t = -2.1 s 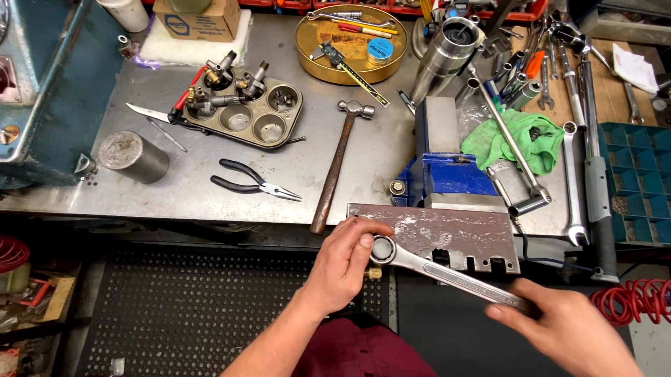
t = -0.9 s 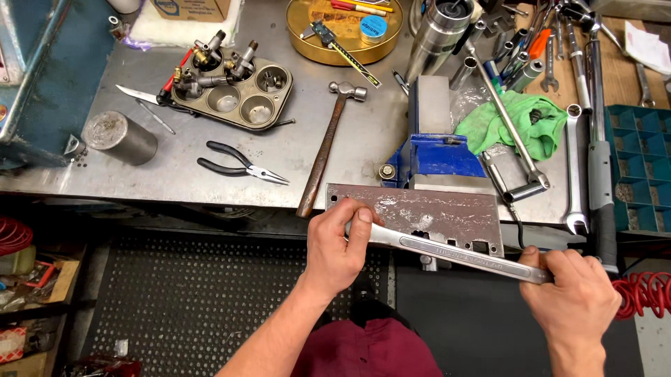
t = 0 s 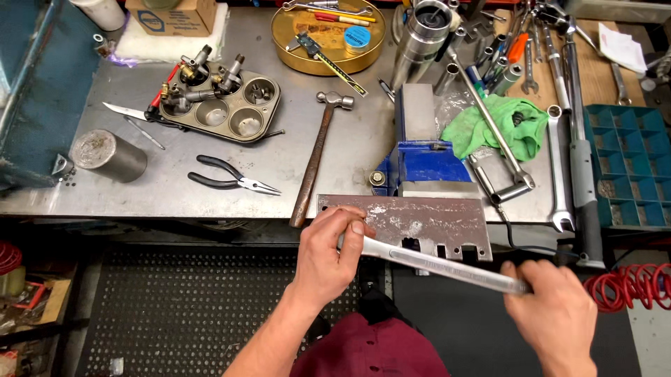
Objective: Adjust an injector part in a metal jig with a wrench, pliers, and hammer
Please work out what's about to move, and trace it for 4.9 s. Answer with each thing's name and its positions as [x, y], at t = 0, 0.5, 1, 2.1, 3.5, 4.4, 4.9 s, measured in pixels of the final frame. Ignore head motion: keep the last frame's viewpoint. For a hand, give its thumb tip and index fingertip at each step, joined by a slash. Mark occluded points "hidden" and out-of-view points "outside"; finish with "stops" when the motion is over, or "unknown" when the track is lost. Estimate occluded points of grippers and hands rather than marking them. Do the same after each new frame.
large silver combination wrench: [440, 267] [439, 258] [405, 165] [251, 201] [484, 148] hidden hidden
left hand: [356, 221]/[367, 231] [360, 219]/[370, 231] [359, 214]/[359, 200] [314, 266]/[313, 238] [366, 250]/[347, 220] [364, 243]/[351, 210] [324, 241]/[326, 228]
right hand: [512, 263]/[530, 287] [526, 239]/[532, 267] [422, 96]/[444, 106] [205, 189]/[187, 181] [467, 122]/[469, 113] [447, 118]/[442, 106] [362, 253]/[366, 236]

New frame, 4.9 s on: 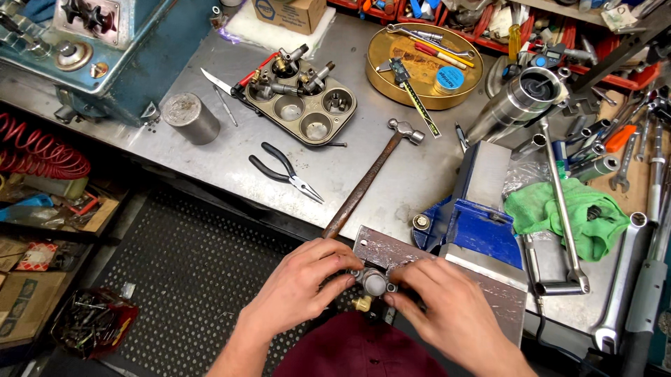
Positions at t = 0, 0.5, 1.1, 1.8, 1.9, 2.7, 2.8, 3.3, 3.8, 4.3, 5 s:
round steel injector cap: [374, 284] [371, 287] [372, 285] [373, 281] [373, 278] [373, 281] [370, 285] [370, 284] [370, 283] [372, 282] [474, 279]
left hand: [354, 278]/[360, 266] [360, 297]/[371, 268] [360, 293]/[369, 268] [363, 291]/[371, 266] [363, 291]/[371, 266] [364, 290]/[369, 269] [364, 290]/[370, 268] [363, 289]/[369, 267] [364, 290]/[370, 269] [364, 292]/[371, 267] [371, 300]/[377, 275]
right hand: [385, 301]/[394, 285] [373, 306]/[384, 275] [363, 303]/[365, 269] [374, 297]/[365, 260] [371, 302]/[368, 256] [365, 298]/[357, 266] [369, 299]/[355, 266] [368, 299]/[357, 278] [369, 298]/[360, 276] [376, 295]/[367, 277] [462, 289]/[463, 269]

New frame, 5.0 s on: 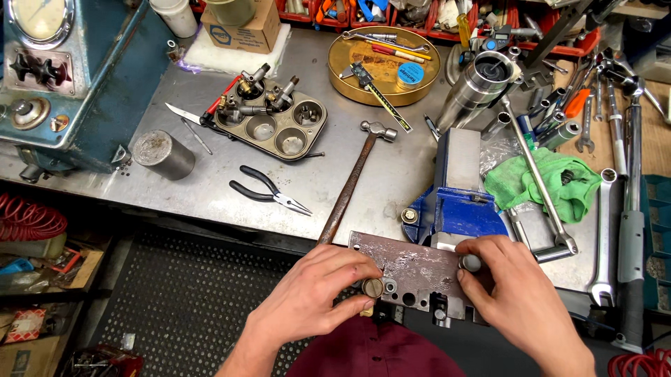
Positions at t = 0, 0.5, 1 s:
right hand: [461, 275]/[458, 255] [385, 302]/[388, 272] [387, 295]/[392, 280]

